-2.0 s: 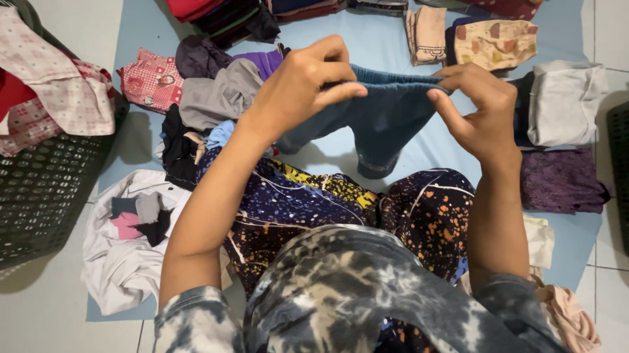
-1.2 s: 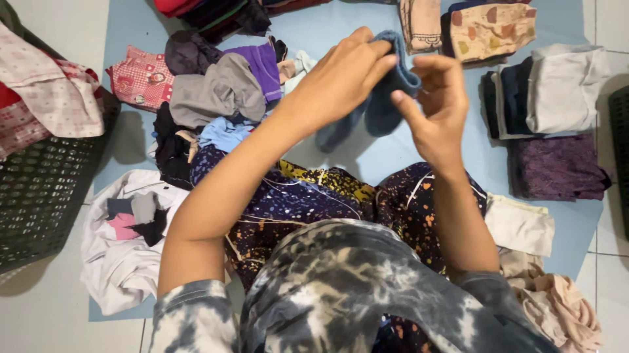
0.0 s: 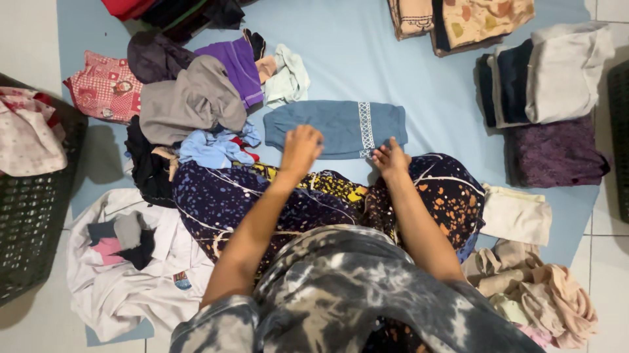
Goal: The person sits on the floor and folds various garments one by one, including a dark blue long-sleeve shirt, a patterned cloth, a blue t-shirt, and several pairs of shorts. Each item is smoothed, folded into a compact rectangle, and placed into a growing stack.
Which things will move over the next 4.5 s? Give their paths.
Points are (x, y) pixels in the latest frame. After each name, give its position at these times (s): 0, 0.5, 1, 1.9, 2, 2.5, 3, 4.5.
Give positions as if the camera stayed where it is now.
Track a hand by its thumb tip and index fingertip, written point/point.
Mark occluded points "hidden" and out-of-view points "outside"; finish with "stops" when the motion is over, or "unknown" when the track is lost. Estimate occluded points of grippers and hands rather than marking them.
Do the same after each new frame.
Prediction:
small blue pants: (336, 128) (337, 125) (335, 127) (322, 132) (322, 131) (356, 110) (449, 48) outside
left hand: (319, 147)/(317, 139) (331, 154)/(329, 147) (331, 168)/(332, 160) (304, 139)/(298, 140) (302, 143)/(288, 143) (316, 149)/(314, 142) (352, 146)/(351, 133) (351, 145)/(350, 133)
right hand: (392, 139)/(387, 146) (394, 138)/(395, 147) (393, 138)/(392, 143) (316, 167)/(313, 134) (313, 167)/(314, 130) (359, 118)/(349, 109) (471, 51)/(457, 46) outside

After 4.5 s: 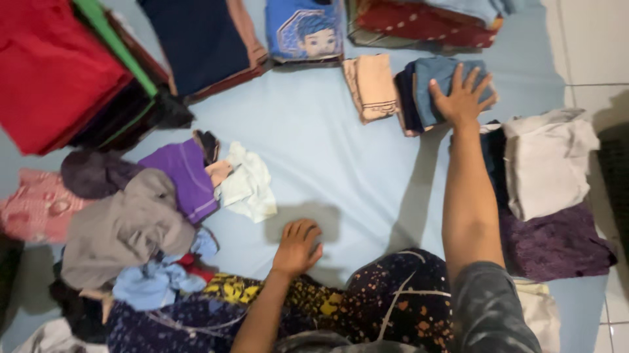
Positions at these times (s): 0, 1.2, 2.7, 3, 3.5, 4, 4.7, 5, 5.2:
small blue pants: (448, 86) (404, 253) stops
pale mint underwear: (249, 182) (282, 258) (294, 264) (270, 345) outside outside (311, 278) (291, 236) (287, 260)
left hand: (320, 246)/(318, 233) (278, 263)/(257, 252) (211, 218)/(223, 214) (285, 297)/(289, 287) outside/(184, 352) (210, 313)/(177, 294) (203, 203)/(187, 196) (185, 208)/(176, 207) (225, 288)/(233, 283)
right hand: (431, 83)/(462, 63) (316, 247)/(305, 237) (370, 275)/(365, 276) (338, 341)/(336, 302) (394, 306)/(413, 309) outside (433, 247)/(423, 257) (417, 218)/(429, 221) (382, 274)/(390, 272)

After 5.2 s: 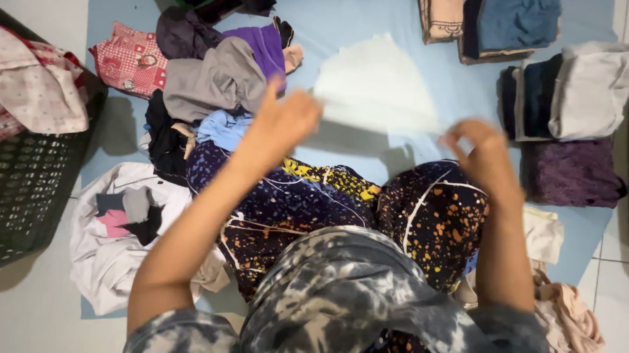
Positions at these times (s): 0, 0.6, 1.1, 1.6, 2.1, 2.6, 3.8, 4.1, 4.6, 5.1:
pale mint underwear: (375, 88) (357, 118) (354, 108) (381, 134) (410, 141) (476, 211) (550, 234) (552, 236) (539, 238) (539, 238)
gray pants: (214, 80) (214, 80) (214, 80) (214, 80) (214, 80) (214, 80) (214, 80) (214, 80) (214, 80) (287, 64)
left hand: (304, 120)/(314, 114) (318, 97)/(320, 77) (324, 129)/(322, 127) (360, 106)/(357, 115) (396, 154)/(393, 138) (424, 233)/(426, 226) (421, 222)/(418, 216) (396, 208)/(394, 204) (286, 126)/(267, 105) (308, 30)/(296, 21)
right hand: (443, 139)/(452, 137) (405, 109)/(410, 97) (383, 130)/(382, 124) (409, 123)/(410, 123) (415, 163)/(396, 156) (478, 222)/(468, 207) (527, 216)/(553, 223) (518, 205)/(551, 204) (344, 173)/(341, 163) (355, 163)/(351, 156)

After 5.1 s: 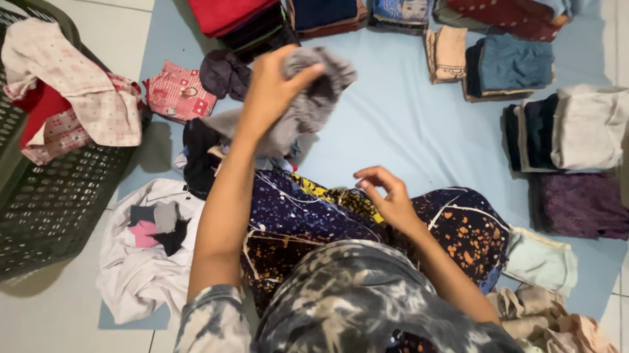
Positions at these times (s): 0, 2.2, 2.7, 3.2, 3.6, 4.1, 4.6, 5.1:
gray pants: (300, 98) (468, 104) (466, 121) (428, 98) (362, 143) (353, 141) (378, 149) (384, 154)
right hand: (361, 183)/(356, 177) outside/(620, 63) (623, 86)/(607, 82) outside (478, 161)/(490, 152) (434, 162)/(448, 159) (462, 162)/(473, 166) (475, 162)/(482, 164)

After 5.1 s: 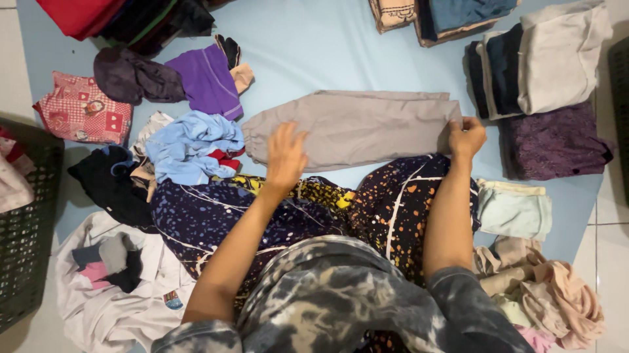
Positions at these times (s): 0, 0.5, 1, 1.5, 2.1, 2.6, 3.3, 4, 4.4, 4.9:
left hand: (305, 155)/(303, 132) (337, 105)/(337, 92) (336, 111)/(331, 93) (315, 158)/(294, 133) (307, 156)/(286, 131) (337, 165)/(353, 146) (351, 180)/(361, 161) (349, 186)/(358, 168) (354, 151)/(354, 130) (395, 149)/(383, 108)
right hand: (453, 118)/(460, 119) (454, 120)/(457, 120) (450, 120)/(460, 113) (441, 131)/(459, 124) (441, 137)/(451, 140) (440, 134)/(446, 137) (444, 132)/(450, 132) (450, 134)/(462, 130) (441, 130)/(445, 134) (457, 113)/(457, 110)

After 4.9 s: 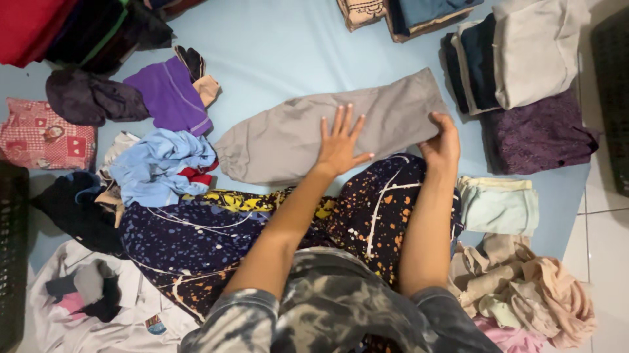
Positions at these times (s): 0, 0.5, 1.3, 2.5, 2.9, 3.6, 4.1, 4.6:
gray pants: (332, 130) (330, 130) (281, 141) (306, 142) (294, 147) (283, 152) (290, 158) (339, 134)
left hand: (373, 156)/(359, 113) (356, 130)/(352, 120) (254, 131)/(247, 126) (327, 147)/(312, 116) (261, 132)/(285, 127) (268, 156)/(243, 148) (265, 153)/(263, 155) (286, 168)/(279, 157)
right hand: (436, 116)/(435, 113) (428, 116)/(426, 112) (310, 139)/(307, 119) (350, 137)/(351, 124) (311, 151)/(321, 122) (270, 167)/(270, 140) (297, 159)/(304, 150) (354, 135)/(352, 130)

